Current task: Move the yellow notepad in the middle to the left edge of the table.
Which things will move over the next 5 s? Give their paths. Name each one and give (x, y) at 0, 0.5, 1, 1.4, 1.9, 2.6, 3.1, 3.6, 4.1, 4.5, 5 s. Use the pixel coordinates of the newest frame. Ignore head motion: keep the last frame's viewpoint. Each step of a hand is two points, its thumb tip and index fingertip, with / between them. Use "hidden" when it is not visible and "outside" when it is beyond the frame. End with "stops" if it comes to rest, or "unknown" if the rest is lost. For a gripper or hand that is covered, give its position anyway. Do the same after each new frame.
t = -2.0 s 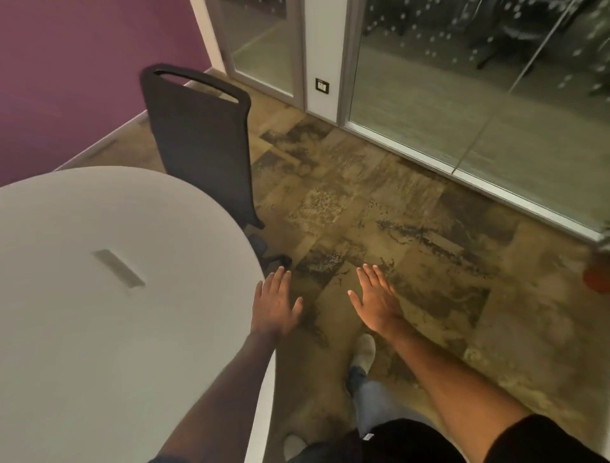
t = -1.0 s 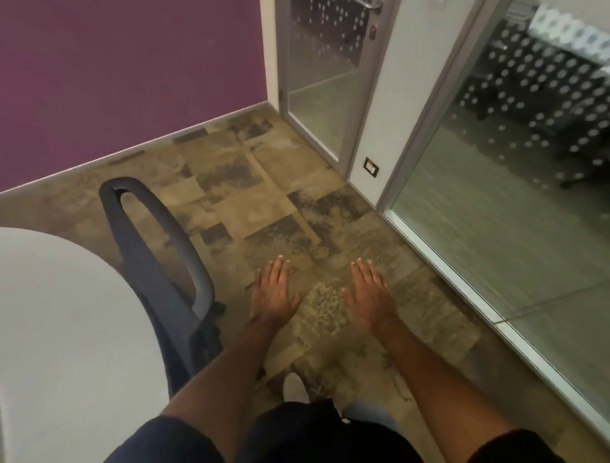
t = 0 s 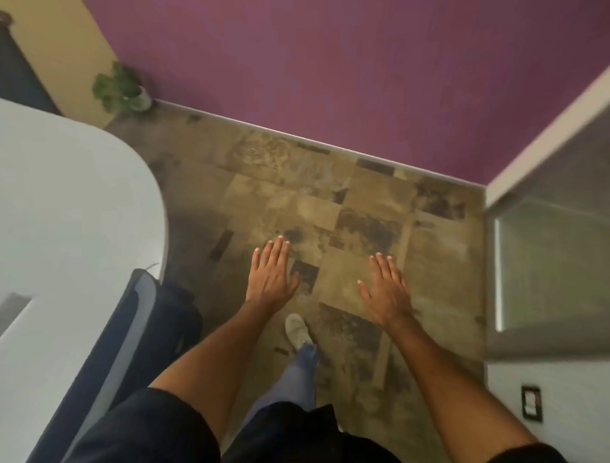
left hand: (297, 274)/(285, 244) (227, 170)/(208, 153) (132, 127)/(108, 121) (76, 116)/(48, 117) outside outside outside outside outside outside outside
right hand: (361, 282)/(375, 259) (276, 160)/(280, 142) (182, 109)/(179, 97) (116, 90)/(107, 81) (22, 89)/(9, 83) outside outside outside outside outside outside

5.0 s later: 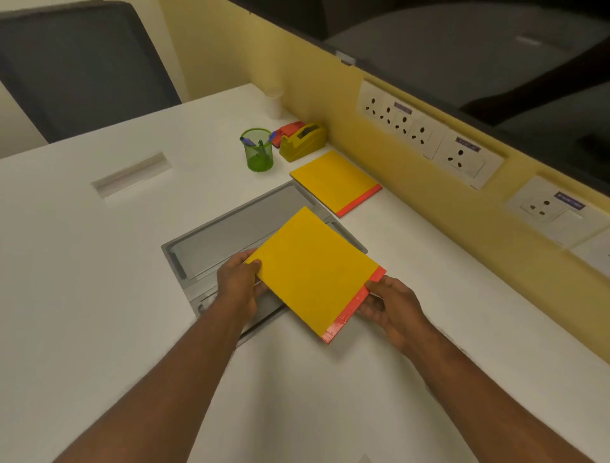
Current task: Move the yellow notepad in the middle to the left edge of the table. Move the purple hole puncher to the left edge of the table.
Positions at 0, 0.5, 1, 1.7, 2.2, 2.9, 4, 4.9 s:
yellow notepad with red spine: (315, 272) (326, 210) (335, 190) (335, 184) stops
left hand: (256, 265)/(261, 254) (286, 213)/(282, 207) (318, 203)/(315, 189) (320, 195)/(311, 193) (316, 198)/(308, 194) (318, 264)/(306, 242) outside outside
right hand: (367, 286)/(364, 277) (361, 226)/(371, 211) (362, 209)/(372, 198) (359, 212)/(365, 201) (361, 214)/(366, 201) (369, 268)/(377, 250) outside outside

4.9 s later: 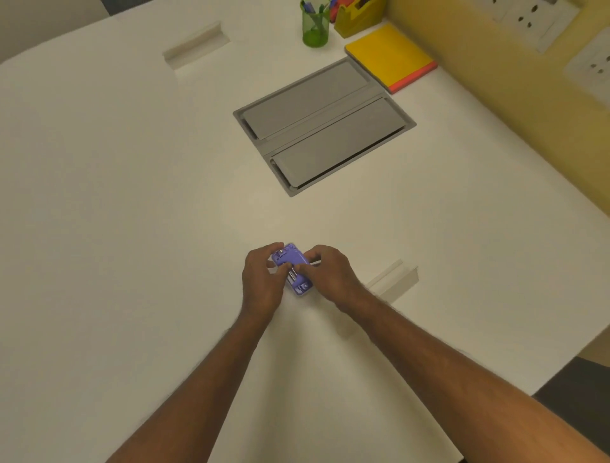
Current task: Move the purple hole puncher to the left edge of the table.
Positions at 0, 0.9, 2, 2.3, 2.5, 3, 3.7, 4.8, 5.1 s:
purple hole puncher: (293, 268) (414, 134) (433, 94) stops
left hand: (287, 265)/(280, 244) (402, 136)/(391, 120) (391, 144)/(376, 126) (391, 144)/(376, 126) (390, 144)/(377, 126) (372, 162)/(359, 140) (320, 252)/(300, 217) outside outside
right hand: (298, 266)/(303, 264) (422, 129)/(423, 126) (442, 88)/(441, 87) (444, 87)/(442, 87) (447, 90)/(459, 82) (451, 135)/(468, 115) (437, 237)/(458, 201) outside outside

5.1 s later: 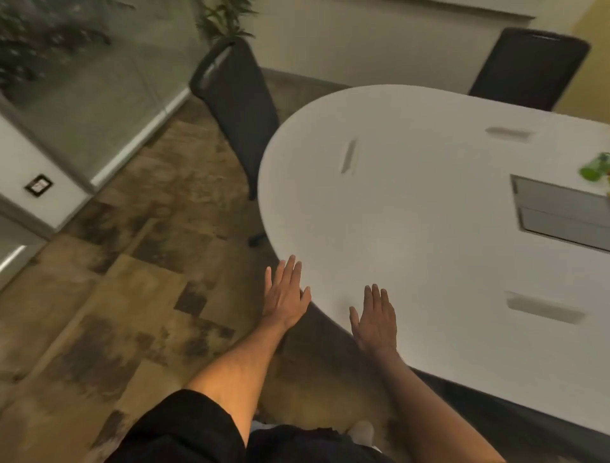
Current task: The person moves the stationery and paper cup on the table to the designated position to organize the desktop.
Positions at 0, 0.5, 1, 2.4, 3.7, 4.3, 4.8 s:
left hand: (308, 286)/(297, 261) (158, 238)/(144, 219) (136, 167)/(121, 153) (205, 39)/(208, 30) (386, 23)/(398, 19) (463, 32)/(478, 34) (542, 33)/(561, 37)
right hand: (354, 305)/(370, 286) (197, 240)/(212, 222) (172, 163)/(186, 149) (226, 47)/(241, 48) (391, 33)/(403, 38) (466, 45)/(477, 50) (523, 53)/(532, 58)

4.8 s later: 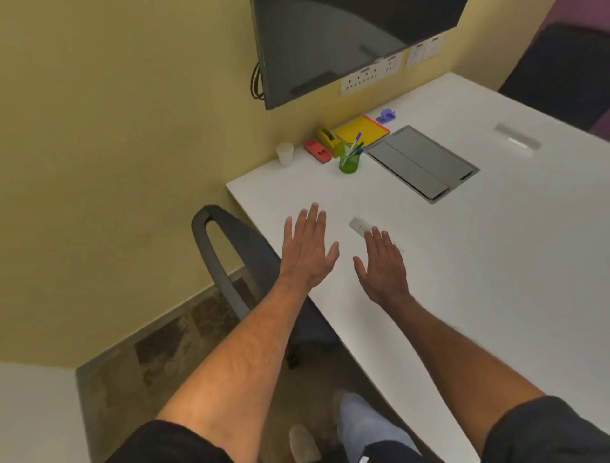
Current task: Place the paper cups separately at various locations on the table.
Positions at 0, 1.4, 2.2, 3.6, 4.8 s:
white paper cup: (285, 153) (285, 153) (290, 158) (371, 250) (425, 262)
left hand: (335, 241)/(320, 214) (287, 159)/(275, 148) (298, 163)/(286, 152) (378, 262)/(374, 249) (404, 298)/(385, 276)
right hand: (358, 258)/(372, 235) (294, 151)/(302, 143) (302, 163)/(301, 155) (361, 247)/(374, 245) (418, 267)/(435, 253)

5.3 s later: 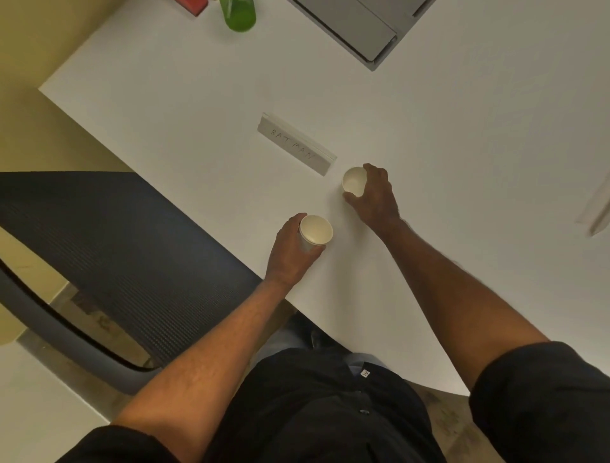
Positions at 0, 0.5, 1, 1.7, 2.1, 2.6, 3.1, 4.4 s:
white paper cup: (315, 231) (329, 242) (450, 311) outside outside outside outside outside
left hand: (327, 246)/(307, 217) (339, 259)/(319, 226) (457, 332)/(450, 296) outside outside outside outside outside
right hand: (345, 195)/(367, 168) (367, 208)/(403, 178) (449, 313)/(462, 285) outside outside outside outside outside

